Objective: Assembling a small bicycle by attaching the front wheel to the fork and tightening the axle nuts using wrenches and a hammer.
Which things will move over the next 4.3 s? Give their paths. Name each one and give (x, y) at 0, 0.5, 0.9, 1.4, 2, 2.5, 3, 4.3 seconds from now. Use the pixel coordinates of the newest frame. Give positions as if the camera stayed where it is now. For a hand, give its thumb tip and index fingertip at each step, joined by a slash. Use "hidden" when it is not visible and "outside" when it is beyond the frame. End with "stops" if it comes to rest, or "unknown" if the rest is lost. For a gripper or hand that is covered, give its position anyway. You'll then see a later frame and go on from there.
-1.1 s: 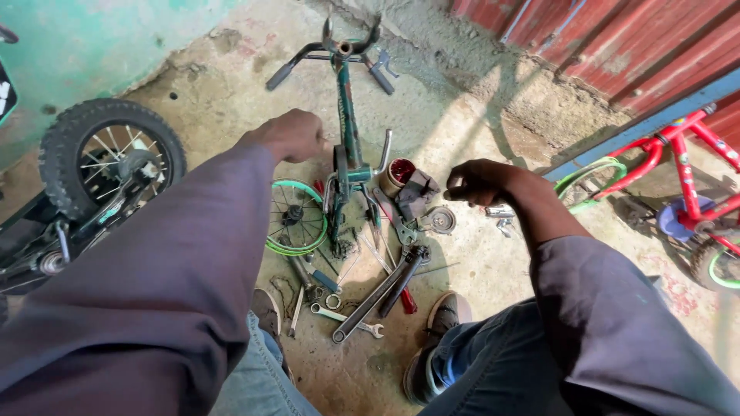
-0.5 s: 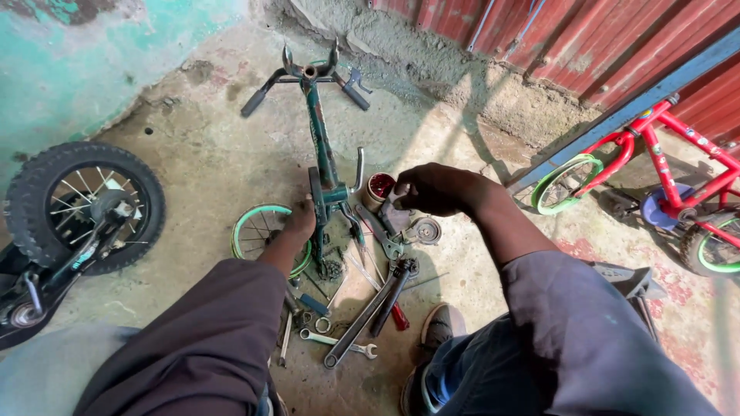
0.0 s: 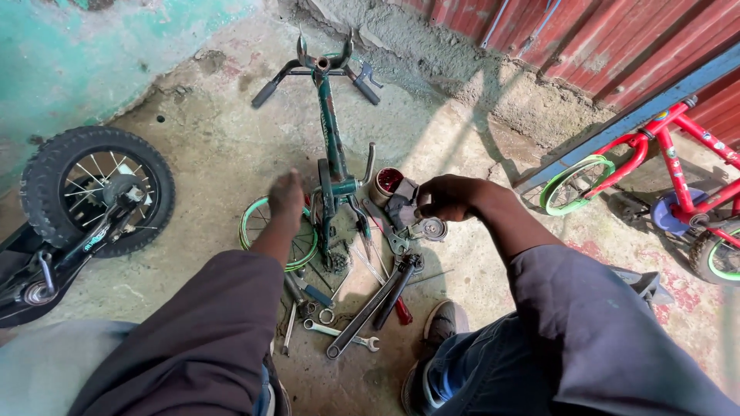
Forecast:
small green spoked wheel rim: (281, 235) (281, 235) (281, 235) (281, 235) (281, 235) (281, 235) (286, 233) (376, 151)
silver bicycle pedal crank: (368, 173) (370, 186) (370, 181) (373, 196) (374, 197) (377, 190) (374, 187) hidden
left hand: (289, 168)/(297, 176) (254, 187)/(284, 188) (312, 190)/(315, 205) (275, 151)/(292, 156) (266, 171)/(298, 170) (308, 180)/(313, 192) (268, 239)/(267, 243) (361, 174)/(358, 187)
right hand: (424, 211)/(420, 208) (406, 211)/(401, 214) (395, 211)/(394, 214) (400, 195)/(400, 207) (408, 223)/(405, 213) (414, 215)/(410, 205) (421, 223)/(416, 212) (395, 169)/(393, 183)

